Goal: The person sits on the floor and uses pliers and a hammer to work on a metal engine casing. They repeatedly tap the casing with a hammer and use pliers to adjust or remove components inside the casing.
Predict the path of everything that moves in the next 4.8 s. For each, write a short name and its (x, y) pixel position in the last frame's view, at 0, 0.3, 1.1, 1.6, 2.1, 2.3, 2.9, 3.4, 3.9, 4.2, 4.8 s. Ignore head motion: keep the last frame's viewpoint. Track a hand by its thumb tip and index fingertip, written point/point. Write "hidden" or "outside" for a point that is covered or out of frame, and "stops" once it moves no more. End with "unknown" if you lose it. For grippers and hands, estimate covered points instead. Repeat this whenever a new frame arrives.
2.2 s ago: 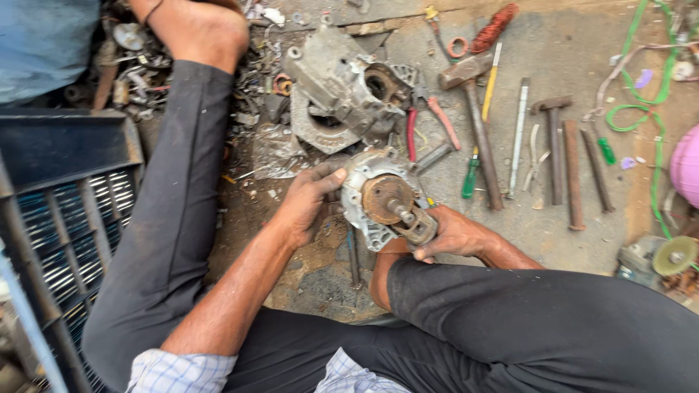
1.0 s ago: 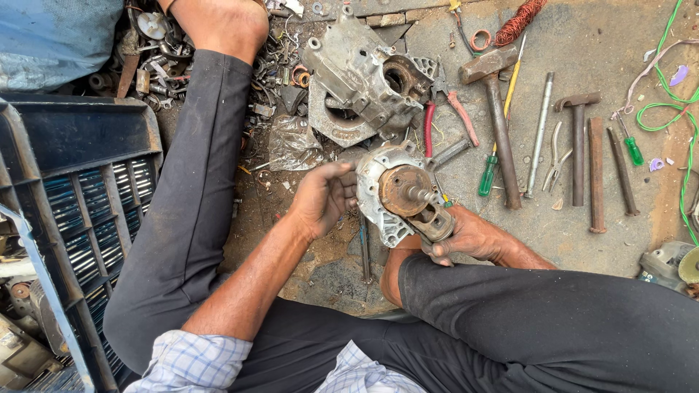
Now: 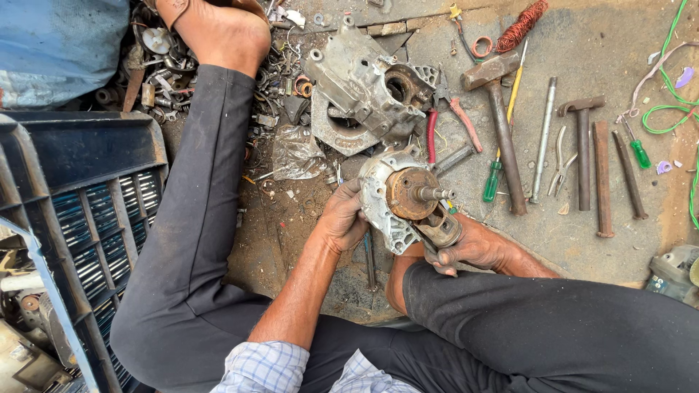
metal engine casing with crankshaft: (403, 196) (400, 194) (409, 181) (411, 168) (418, 168) (413, 161) (273, 153) (280, 156) (285, 166) (242, 174) (197, 327)
red-handled pliers: (446, 112) (446, 112) (446, 112) (446, 112) (446, 112) (446, 112) (446, 112) (446, 112) (436, 103) (593, 111) hidden
left hand: (371, 189)/(377, 184) (369, 184)/(372, 176) (342, 156)/(395, 139) (380, 161)/(373, 144) (379, 166)/(385, 149) (367, 165)/(373, 146) (274, 191)/(233, 160) (230, 185)/(237, 144) (198, 184)/(240, 137) (144, 234)/(163, 131) outside/(101, 278)
right hand: (439, 260)/(428, 249) (436, 257)/(423, 244) (462, 236)/(435, 239) (462, 208)/(426, 219) (473, 208)/(432, 227) (465, 201)/(431, 205) (503, 146)/(507, 141) (465, 147)/(465, 127) (455, 101)/(466, 92) (579, 100)/(580, 57) outside/(440, 334)

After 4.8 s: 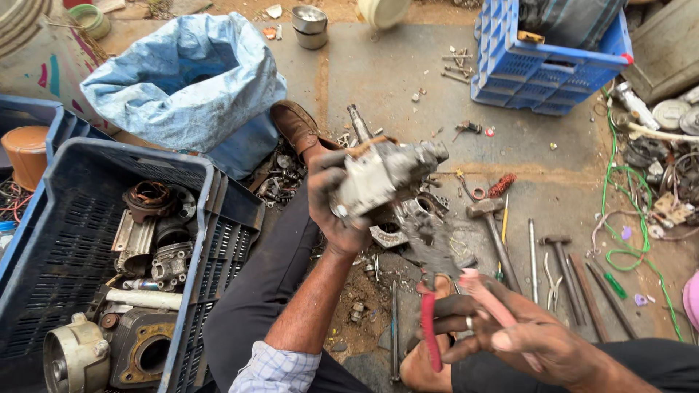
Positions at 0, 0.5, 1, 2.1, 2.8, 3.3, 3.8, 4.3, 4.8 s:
metal engine casing with crankshaft: (382, 175) (379, 180) (385, 185) (392, 192) (368, 194) (371, 201) (385, 209) (389, 210) (392, 211)
red-handled pliers: (453, 286) (426, 272) (401, 277) (419, 275) (403, 311) (451, 288) (488, 260) (471, 274) (439, 297)
left hand: (367, 219)/(345, 173) (330, 217)/(330, 169) (341, 220)/(345, 177) (357, 217)/(356, 174) (346, 178)/(344, 182) (337, 181)/(344, 185) (336, 185)/(360, 188) (345, 186)/(364, 190) (352, 194)/(362, 200)
right hand: (506, 338)/(457, 271) (470, 325)/(421, 259) (472, 320)/(426, 284) (454, 292)/(420, 274) (424, 363)/(395, 316) (469, 325)/(453, 290) (493, 281)/(486, 261) (498, 311)/(487, 277) (473, 339)/(462, 295)

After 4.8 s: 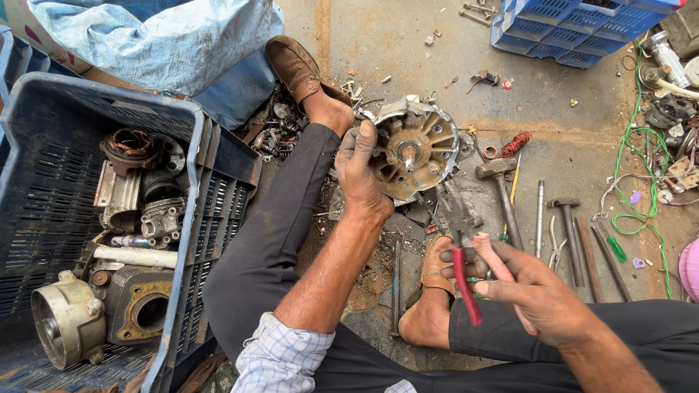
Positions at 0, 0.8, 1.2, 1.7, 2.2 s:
red-handled pliers: (470, 246) (461, 240) (455, 240) (448, 240) (447, 243)
left hand: (366, 128)/(375, 136) (416, 167)/(398, 136) (430, 182)/(404, 142) (420, 180)/(398, 144) (406, 172)/(390, 136)
right hand: (485, 286)/(473, 242) (473, 273)/(446, 243) (458, 269)/(436, 249) (459, 274)/(430, 244) (459, 283)/(427, 247)

